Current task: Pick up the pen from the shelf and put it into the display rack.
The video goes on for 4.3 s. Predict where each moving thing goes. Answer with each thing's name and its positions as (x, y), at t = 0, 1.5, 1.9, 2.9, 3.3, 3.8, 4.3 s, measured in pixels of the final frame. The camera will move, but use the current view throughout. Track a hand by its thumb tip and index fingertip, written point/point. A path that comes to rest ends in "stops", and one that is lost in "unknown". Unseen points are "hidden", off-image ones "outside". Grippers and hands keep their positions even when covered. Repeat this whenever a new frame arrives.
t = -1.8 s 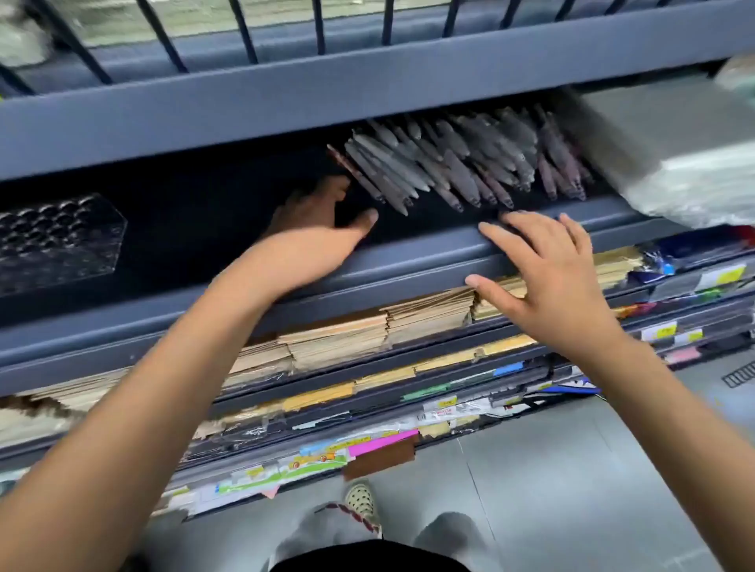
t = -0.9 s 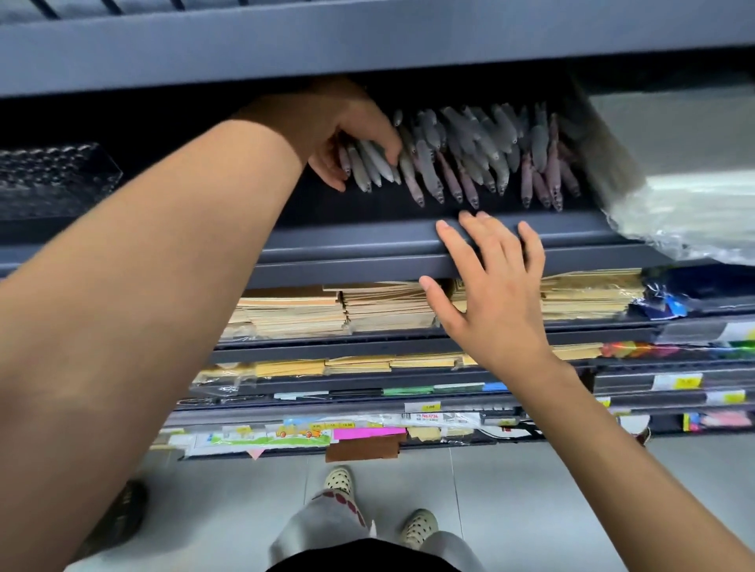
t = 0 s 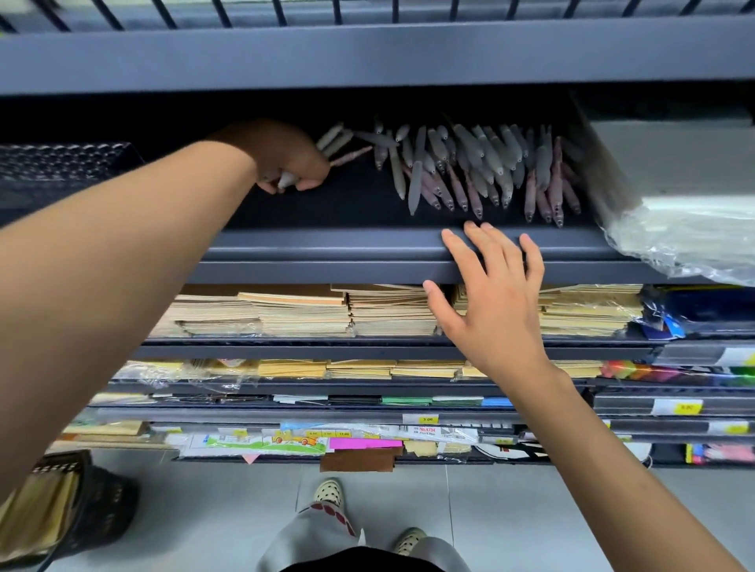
bunch of pens: (313, 158) (241, 200) (230, 221) outside outside outside outside
light gray pen: hidden hidden hidden (117, 258) outside outside outside
left hand: (303, 189)/(292, 192) (267, 199)/(266, 206) (268, 217)/(254, 226) outside outside outside outside
right hand: (434, 275)/(455, 231) (368, 125)/(370, 92) (382, 147)/(387, 101) (113, 311)/(137, 307) outside outside outside

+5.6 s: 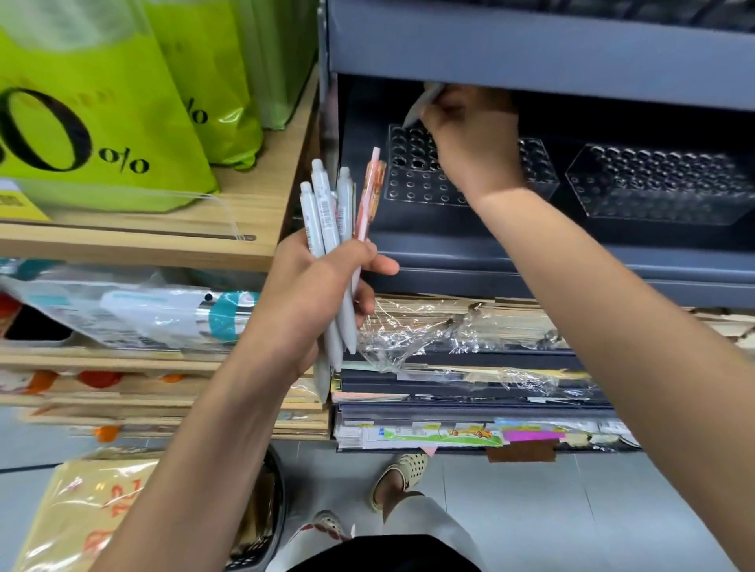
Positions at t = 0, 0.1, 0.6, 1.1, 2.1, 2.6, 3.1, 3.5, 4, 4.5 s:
bunch of pens: (330, 269) (333, 269) (331, 273) (329, 278) (450, 262) (465, 264) (473, 279) (468, 292) (439, 299) (436, 298)
light gray pen: (423, 104) (420, 105) (400, 111) (401, 113) (402, 123) stops
pink pen: (367, 212) (373, 218) (378, 223) (371, 227) (608, 165) (641, 133) (604, 141) (611, 142) (622, 142) (622, 142)
pink pen: hidden hidden hidden hidden hidden hidden hidden (500, 260) (480, 261) (541, 239)
light gray pen: (346, 242) (352, 245) (350, 250) (343, 246) (460, 224) (474, 224) (489, 249) (483, 255) (455, 283) (455, 279)
left hand: (369, 242)/(366, 239) (372, 246)/(369, 241) (376, 247)/(374, 248) (373, 252)/(380, 253) (482, 227)/(478, 240) (491, 215)/(474, 229) (513, 227)/(498, 237) (505, 247)/(502, 257) (479, 275)/(483, 258) (473, 272)/(478, 283)
right hand: (431, 112)/(423, 116) (427, 105)/(415, 122) (400, 111)/(405, 88) (396, 111)/(410, 106) (668, 134)/(666, 133) (713, 115)/(714, 103) (644, 102)/(621, 125) (616, 143)/(599, 146) (490, 242)/(486, 243) (604, 178)/(597, 180)

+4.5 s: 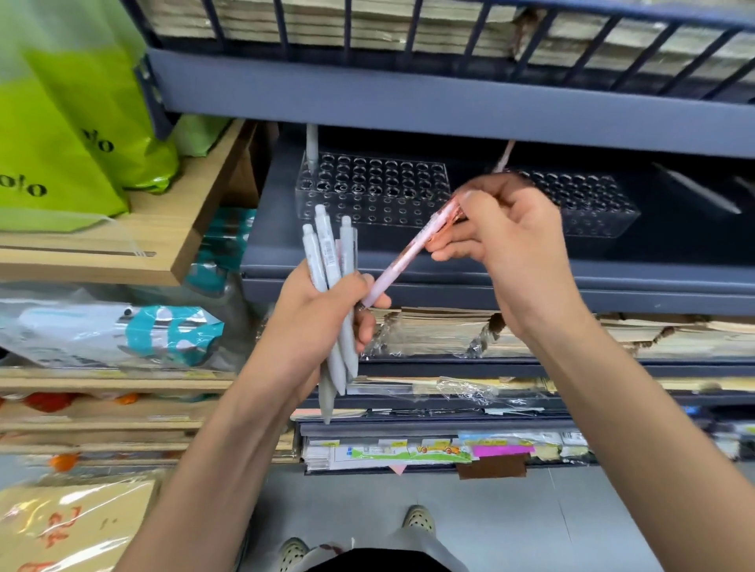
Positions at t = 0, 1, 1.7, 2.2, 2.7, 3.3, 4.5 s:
bunch of pens: (330, 307) (390, 313) (371, 315) (359, 319) (341, 319) (262, 327) (224, 335)
pink pen: (410, 251) (517, 167) (504, 172) stops
light gray pen: (348, 289) (400, 286) (389, 279) (377, 280) (373, 282) (328, 250) (310, 157)
pink pen: hidden hidden (385, 262) (368, 263) (360, 264) (285, 275) (258, 281)
white pen: (332, 295) (392, 298) (372, 301) (360, 305) (347, 308) (269, 315) (232, 321)
white pen: hidden hidden hidden hidden (329, 314) (250, 327) (217, 339)
left hand: (363, 282)/(370, 293) (408, 280)/(409, 272) (402, 266)/(402, 282) (378, 274)/(397, 284) (370, 271)/(378, 268) (295, 280)/(315, 280) (257, 289)/(251, 288)
right hand: (461, 197)/(454, 199) (563, 125)/(560, 111) (531, 141)/(512, 145) (543, 133)/(542, 130) (387, 244)/(379, 240) (330, 240)/(325, 224) (325, 121)/(320, 139)

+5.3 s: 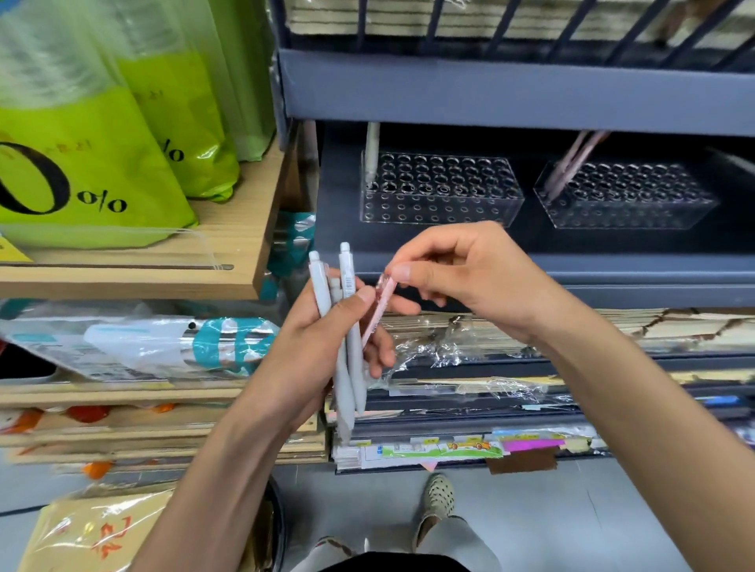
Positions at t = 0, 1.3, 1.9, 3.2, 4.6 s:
bunch of pens: (341, 340) (509, 324) (491, 335) (357, 370) (314, 397)
pink pen: (377, 310) (604, 167) (584, 173) stops
white pen: (352, 324) (513, 309) (496, 313) (384, 341) (373, 154)
white pen: (330, 336) (499, 324) (479, 339) (343, 364) (323, 387)
gray pen: hidden hidden hidden (359, 389) (308, 411)
left hand: (369, 290)/(378, 296) (525, 272)/(528, 290) (503, 274)/(499, 291) (385, 310)/(398, 323) (320, 349)/(343, 336)
right hand: (396, 273)/(393, 276) (641, 138)/(615, 145) (606, 151)/(593, 169) (395, 284)/(392, 280) (385, 103)/(385, 118)

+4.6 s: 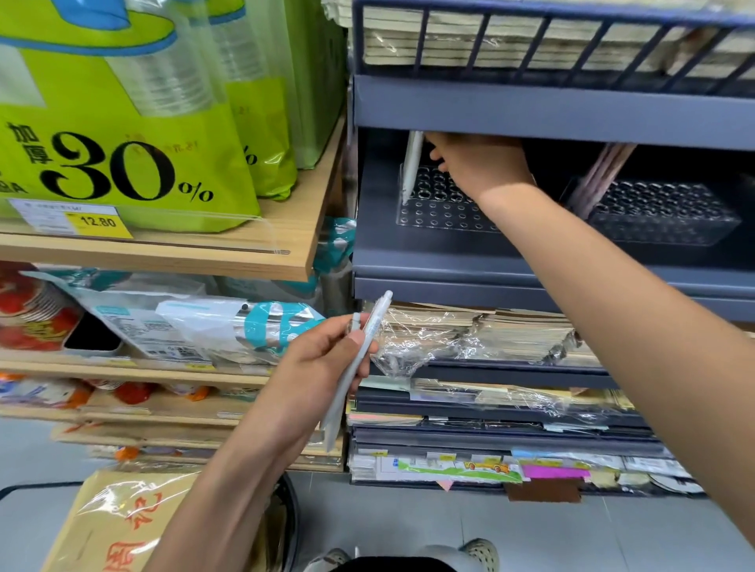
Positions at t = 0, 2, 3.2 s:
white pen: (357, 363) (422, 170) (411, 176)
gray pen: (343, 383) (364, 334) (355, 344)
left hand: (357, 330)/(378, 320) (368, 293)/(383, 283) (362, 309)/(374, 304)
right hand: (426, 121)/(424, 135) (436, 125)/(438, 135) (415, 163)/(420, 159)

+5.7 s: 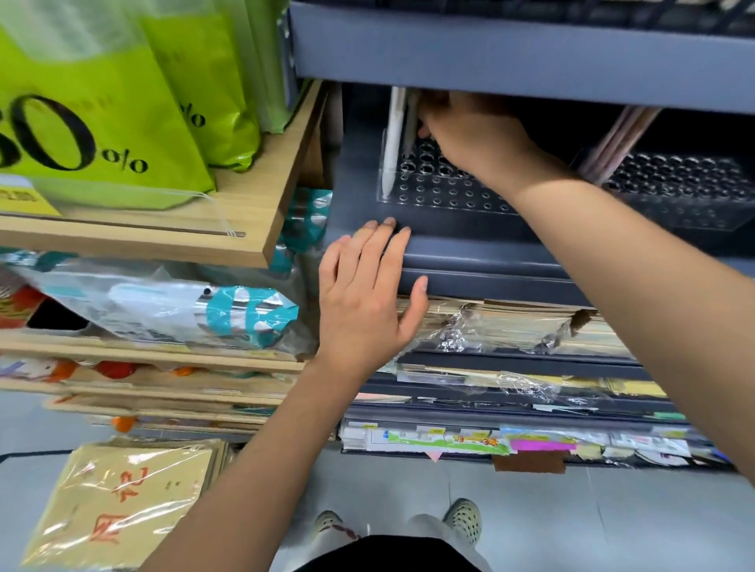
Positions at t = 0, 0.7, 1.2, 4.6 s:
gray pen: (410, 123) (459, 132) hidden hidden
left hand: (415, 270)/(397, 226) (430, 306)/(459, 296) (474, 531)/(486, 539) unknown
right hand: (418, 93)/(418, 104) (666, 245)/(637, 244) outside outside

